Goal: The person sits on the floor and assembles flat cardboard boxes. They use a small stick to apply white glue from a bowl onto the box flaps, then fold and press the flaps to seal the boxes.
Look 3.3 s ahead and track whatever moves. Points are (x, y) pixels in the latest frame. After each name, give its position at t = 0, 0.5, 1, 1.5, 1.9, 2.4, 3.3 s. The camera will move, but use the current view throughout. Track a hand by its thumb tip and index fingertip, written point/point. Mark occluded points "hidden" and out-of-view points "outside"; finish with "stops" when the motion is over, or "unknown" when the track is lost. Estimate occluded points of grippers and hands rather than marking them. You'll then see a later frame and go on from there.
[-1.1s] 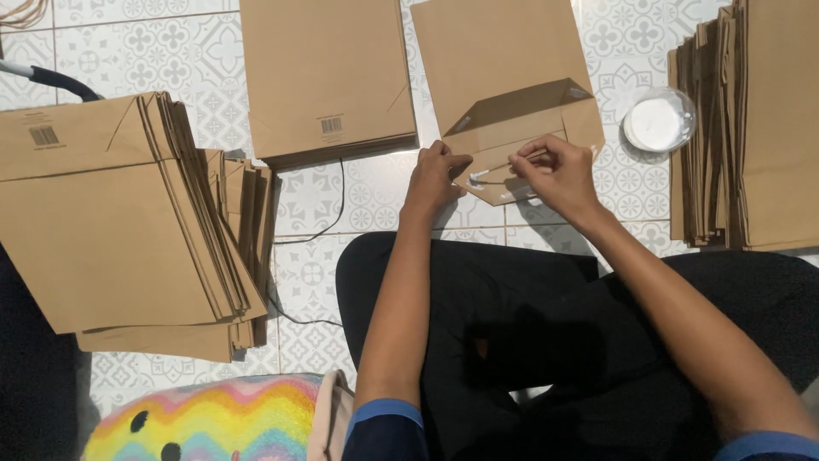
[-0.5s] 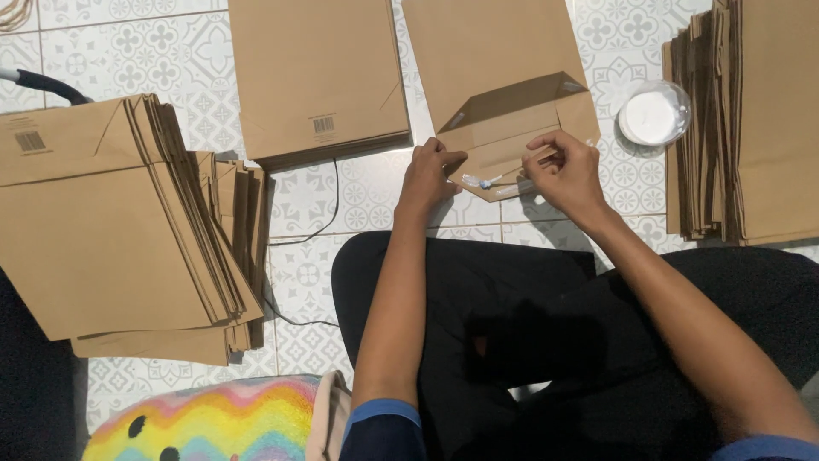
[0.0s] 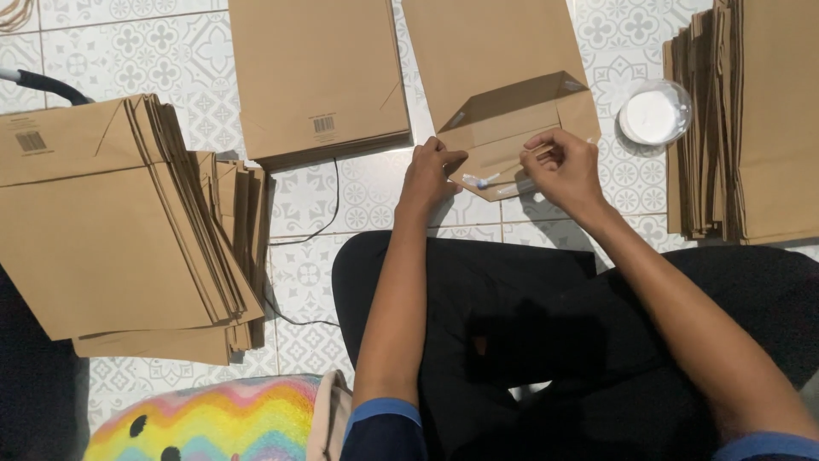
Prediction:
thin wooden glue applicator stick: (514, 169) (655, 95) (659, 128) (685, 146) stops
left hand: (459, 190)/(465, 158) (461, 203)/(460, 165) (454, 155)/(457, 129) (454, 158)/(459, 147) (454, 157)/(448, 133) (457, 159)/(450, 134) (468, 150)/(473, 151)
right hand: (530, 159)/(529, 148) (680, 88)/(690, 76) (658, 95)/(668, 75) (525, 156)/(496, 141) (466, 151)/(448, 148) (471, 153)/(459, 151) (549, 130)/(547, 109)

